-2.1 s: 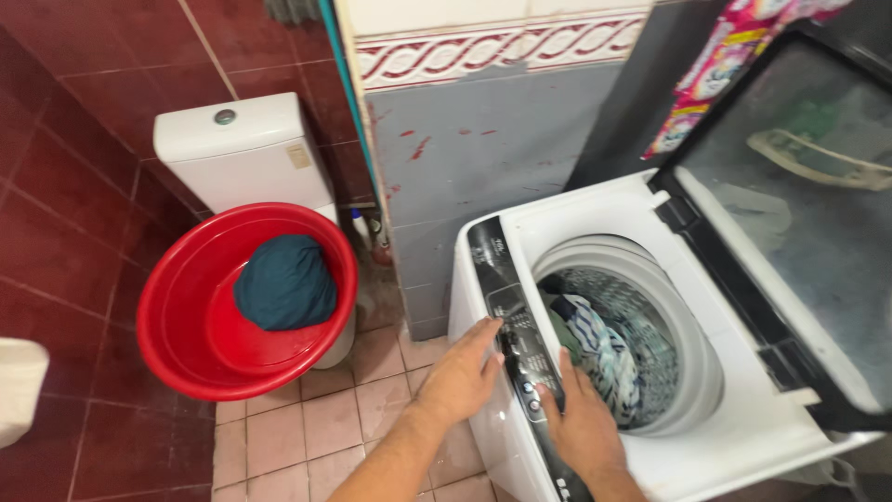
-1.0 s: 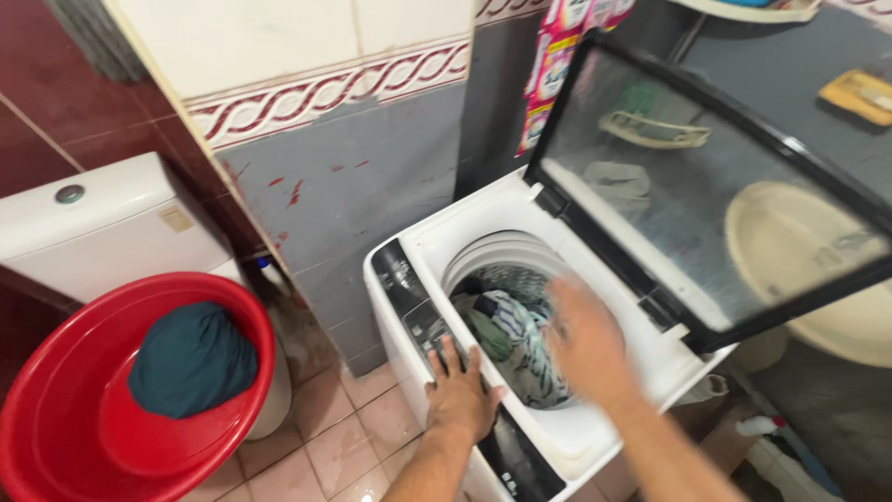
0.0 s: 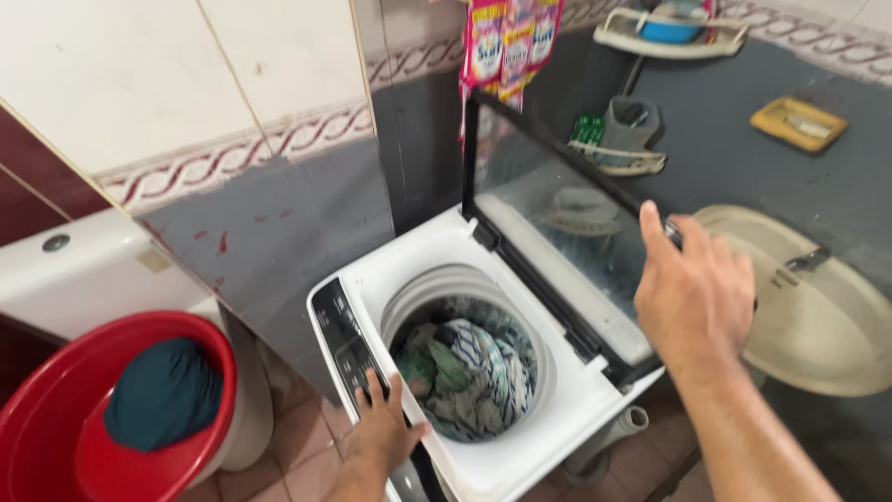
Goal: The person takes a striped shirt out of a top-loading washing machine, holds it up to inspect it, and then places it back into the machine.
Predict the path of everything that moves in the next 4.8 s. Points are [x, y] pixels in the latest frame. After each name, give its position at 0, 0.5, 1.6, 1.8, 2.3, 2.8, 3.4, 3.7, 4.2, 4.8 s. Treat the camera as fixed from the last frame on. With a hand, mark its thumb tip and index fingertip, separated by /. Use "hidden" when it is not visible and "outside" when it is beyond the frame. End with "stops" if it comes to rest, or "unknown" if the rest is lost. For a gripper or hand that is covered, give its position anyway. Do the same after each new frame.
white shirt with navy and teal stripes: [489, 363] [489, 363] [489, 363] [489, 363] [489, 363] [489, 363] [489, 363] [489, 363] [484, 366] [461, 383]
black-framed glass washing machine lid: [578, 234] [586, 223] [600, 208] [596, 234] stops
left hand: [430, 427]/[391, 372] [416, 398]/[384, 362] [421, 381]/[381, 347] [419, 380]/[380, 347] [401, 360]/[384, 333] [400, 357]/[388, 341] [392, 362]/[381, 352] [392, 361]/[383, 352] [393, 361]/[384, 353] [397, 365]/[389, 358]
right hand: [652, 253]/[648, 211] [678, 240]/[664, 214] [678, 232]/[664, 203] [667, 244]/[657, 210] [472, 397]/[470, 370] [463, 385]/[463, 369] [435, 444]/[431, 446] [431, 442]/[427, 445] [445, 421]/[448, 422] [450, 389]/[455, 375]

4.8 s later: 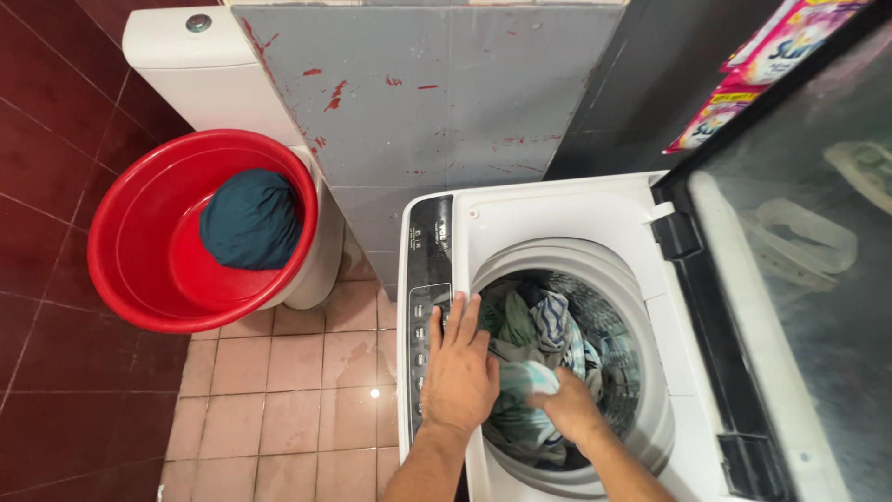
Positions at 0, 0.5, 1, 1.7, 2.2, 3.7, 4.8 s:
white shirt with navy and teal stripes: [537, 376] [551, 386] [579, 378] [595, 402] [610, 403] [621, 393] [668, 364]
left hand: [490, 358]/[484, 342] [485, 360]/[488, 340] [526, 391]/[529, 337] [538, 355]/[546, 337] [596, 334]/[600, 317] [554, 339]/[548, 314] [623, 382]/[633, 334]
right hand: [529, 394]/[541, 379] [575, 381]/[563, 369] [637, 364]/[617, 346] [657, 386]/[639, 369] [680, 404]/[701, 372] [740, 383]/[725, 381] [775, 316]/[785, 286]

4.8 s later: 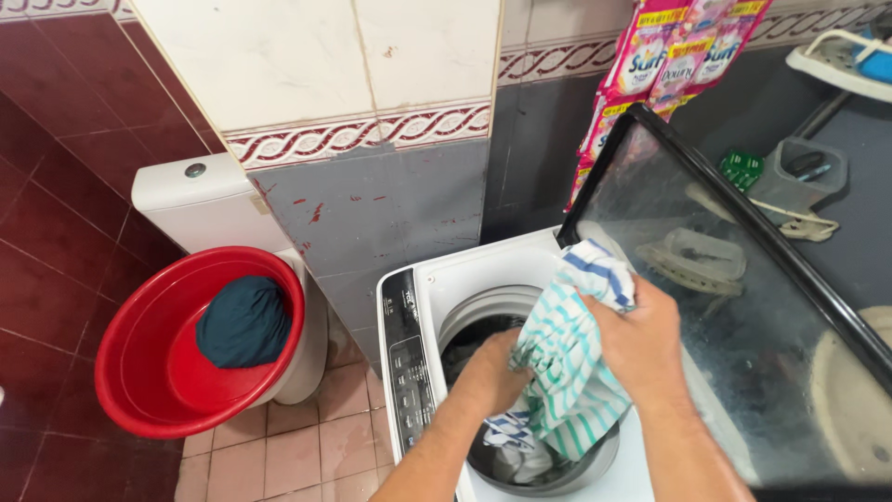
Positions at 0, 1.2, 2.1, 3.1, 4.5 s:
white shirt with navy and teal stripes: [569, 356] [548, 407] [672, 353] [637, 342] [496, 358]
left hand: [533, 370]/[535, 336] [571, 274]/[567, 263] [478, 361]/[473, 334] [480, 360]/[477, 342] [463, 218]/[471, 217]
right hand: [583, 297]/[588, 279] [556, 333]/[569, 301] outside [745, 184]/[738, 164] [612, 285]/[597, 223]

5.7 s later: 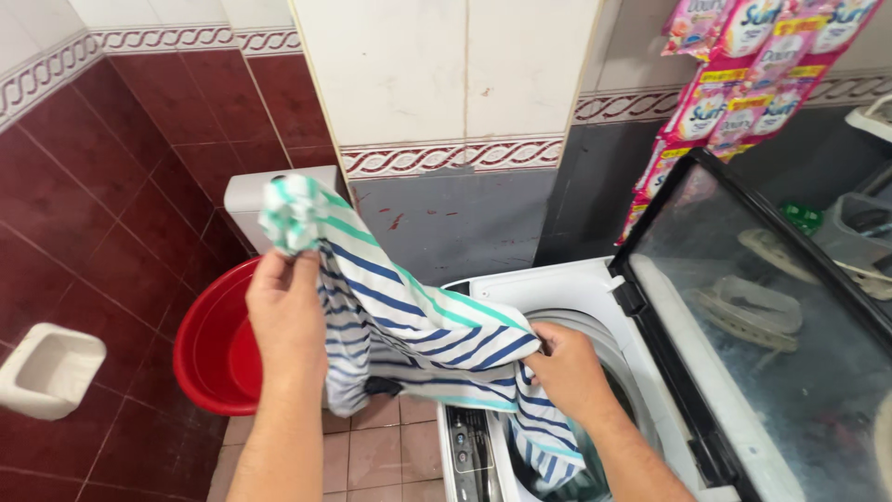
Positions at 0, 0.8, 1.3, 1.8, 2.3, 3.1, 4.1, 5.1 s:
white shirt with navy and teal stripes: [425, 335] [424, 333] [502, 350] [545, 368] [542, 372] [513, 383] [519, 388] [492, 389]
left hand: [313, 249]/[317, 235] [309, 238]/[312, 225] [403, 285]/[404, 276] [485, 330]/[471, 304] [506, 368]/[490, 318] [518, 366]/[524, 361] [516, 308]/[526, 311] [474, 315]/[482, 323]
right hand: [517, 353]/[512, 332] [530, 436]/[544, 398] [639, 341]/[628, 344] [622, 343]/[619, 327] [586, 341]/[581, 335] [545, 415]/[546, 396] [564, 362]/[564, 345] [594, 332]/[587, 341]

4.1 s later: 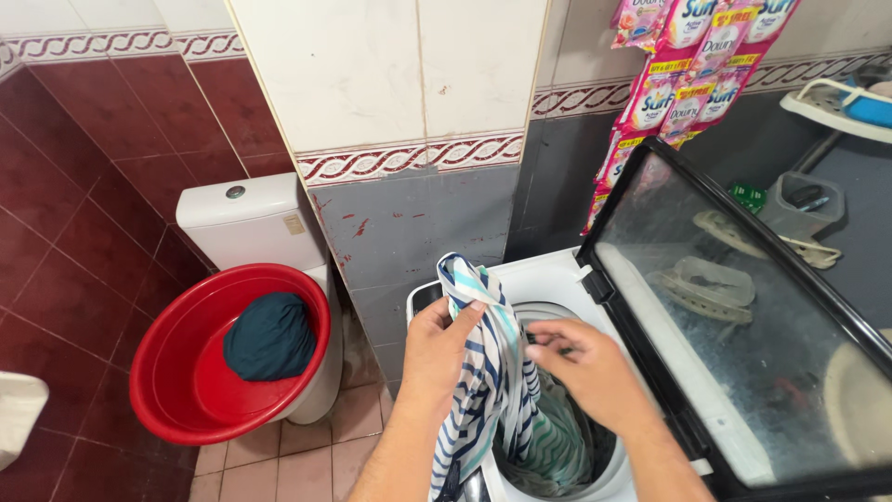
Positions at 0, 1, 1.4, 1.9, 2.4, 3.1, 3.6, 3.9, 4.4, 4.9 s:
white shirt with navy and teal stripes: [488, 383] [462, 387] [459, 387] [459, 384] [450, 387] [449, 392] [453, 382] [472, 361] [488, 385] [481, 403]
left hand: [478, 304]/[489, 306] [438, 314]/[447, 322] [428, 314]/[436, 315] [427, 316]/[435, 317] [413, 321]/[421, 323] [411, 333]/[414, 339] [423, 325]/[400, 305] [423, 328]/[422, 273] [477, 339]/[467, 312] [511, 358]/[509, 347]
right hand: [531, 352]/[530, 336] [557, 320]/[551, 330] [564, 316]/[555, 325] [575, 311]/[564, 320] [561, 322]/[555, 342] [537, 314]/[522, 329] [524, 334]/[521, 335] [529, 322]/[523, 327] [528, 324]/[521, 333] [521, 324]/[513, 334]

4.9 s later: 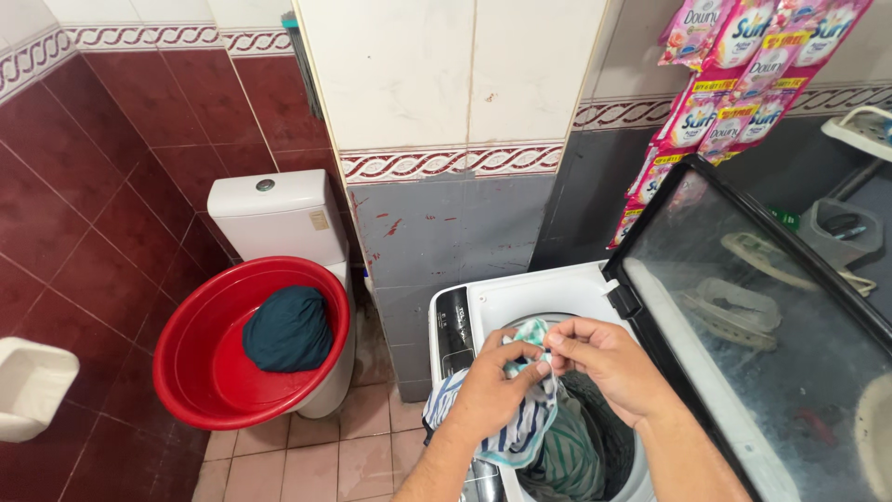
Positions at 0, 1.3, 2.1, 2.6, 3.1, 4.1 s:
white shirt with navy and teal stripes: [513, 411] [512, 420] [504, 426] [505, 418] [501, 422] [459, 426]
thin loose white thread: hidden hidden hidden [562, 331] [554, 303] [451, 264]
left hand: [546, 368]/[542, 358] [525, 357]/[520, 360] [515, 356]/[516, 358] [505, 348]/[497, 353] [501, 366]/[492, 365] [421, 373]/[414, 372]
right hand: [557, 336]/[547, 345] [536, 357]/[537, 353] [538, 364]/[528, 352] [564, 328]/[564, 324] [564, 305]/[559, 303] [461, 259]/[457, 261]

